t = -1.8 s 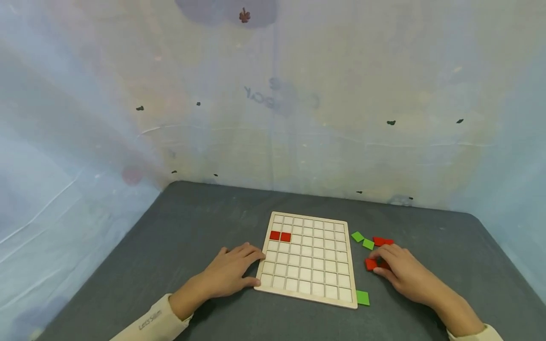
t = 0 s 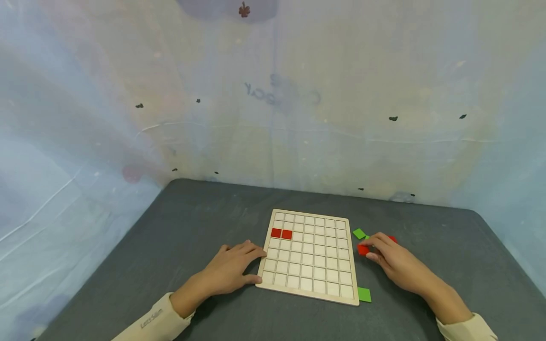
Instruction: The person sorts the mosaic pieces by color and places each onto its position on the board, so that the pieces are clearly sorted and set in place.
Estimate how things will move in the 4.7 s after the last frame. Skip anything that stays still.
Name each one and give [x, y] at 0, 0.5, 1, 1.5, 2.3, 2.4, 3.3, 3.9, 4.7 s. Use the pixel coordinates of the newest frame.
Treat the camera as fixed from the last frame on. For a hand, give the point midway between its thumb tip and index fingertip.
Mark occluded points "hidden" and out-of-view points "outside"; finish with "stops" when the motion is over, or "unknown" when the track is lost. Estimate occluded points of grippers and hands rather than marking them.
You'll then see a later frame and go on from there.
red square tile: [363, 250] [359, 247] [353, 244] [345, 243] [331, 243] [329, 243] [321, 234] [314, 232] [304, 231]
right hand: [360, 253] [355, 250] [349, 247] [341, 248] [328, 248] [326, 247] [319, 239] [311, 237] [301, 235]

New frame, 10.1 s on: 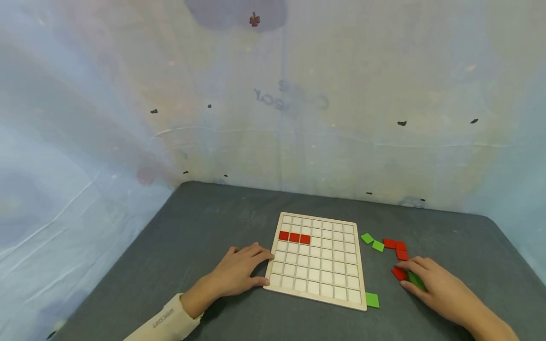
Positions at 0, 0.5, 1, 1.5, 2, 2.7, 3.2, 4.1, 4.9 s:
red square tile: [399, 274] [399, 275] [397, 272] [397, 273] [397, 274] [398, 272] [397, 272] [390, 270] [379, 267]
right hand: [394, 280] [395, 280] [393, 278] [393, 277] [394, 278] [394, 276] [392, 276] [386, 274] [375, 270]

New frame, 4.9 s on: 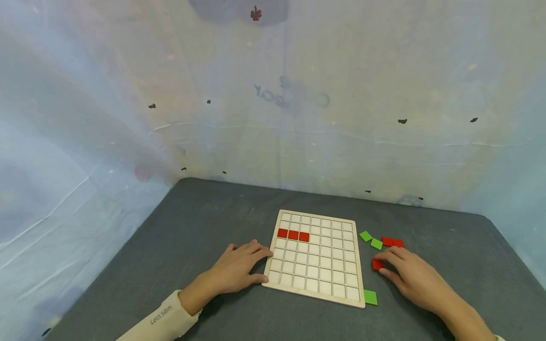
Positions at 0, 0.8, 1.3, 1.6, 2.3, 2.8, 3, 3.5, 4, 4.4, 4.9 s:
red square tile: [378, 264] [369, 259] [367, 256] [364, 256] [358, 254] [352, 252] [350, 251] [344, 248] [343, 247] [335, 246] [329, 243]
right hand: [373, 268] [365, 262] [362, 261] [359, 259] [354, 257] [348, 256] [345, 255] [340, 253] [339, 251] [330, 249] [325, 247]

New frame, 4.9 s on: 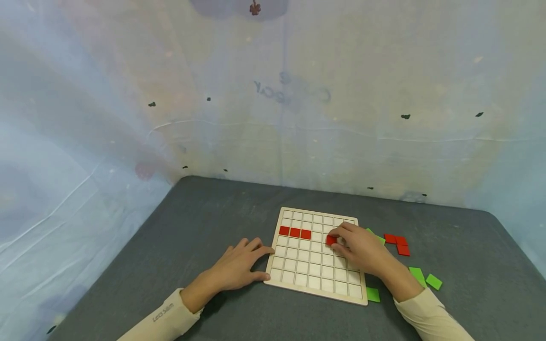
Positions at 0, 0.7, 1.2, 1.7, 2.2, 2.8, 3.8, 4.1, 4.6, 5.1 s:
red square tile: [331, 241] [326, 237] [321, 235] stops
right hand: [327, 244] [322, 240] [316, 239] [313, 239] [312, 240] [312, 240] [312, 240] [312, 240] [312, 239] [316, 241]

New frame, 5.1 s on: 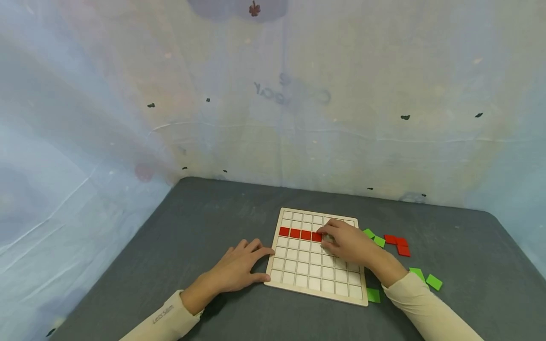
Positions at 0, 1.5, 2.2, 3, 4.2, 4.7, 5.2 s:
right hand: [316, 242] [384, 252] [392, 258] stops

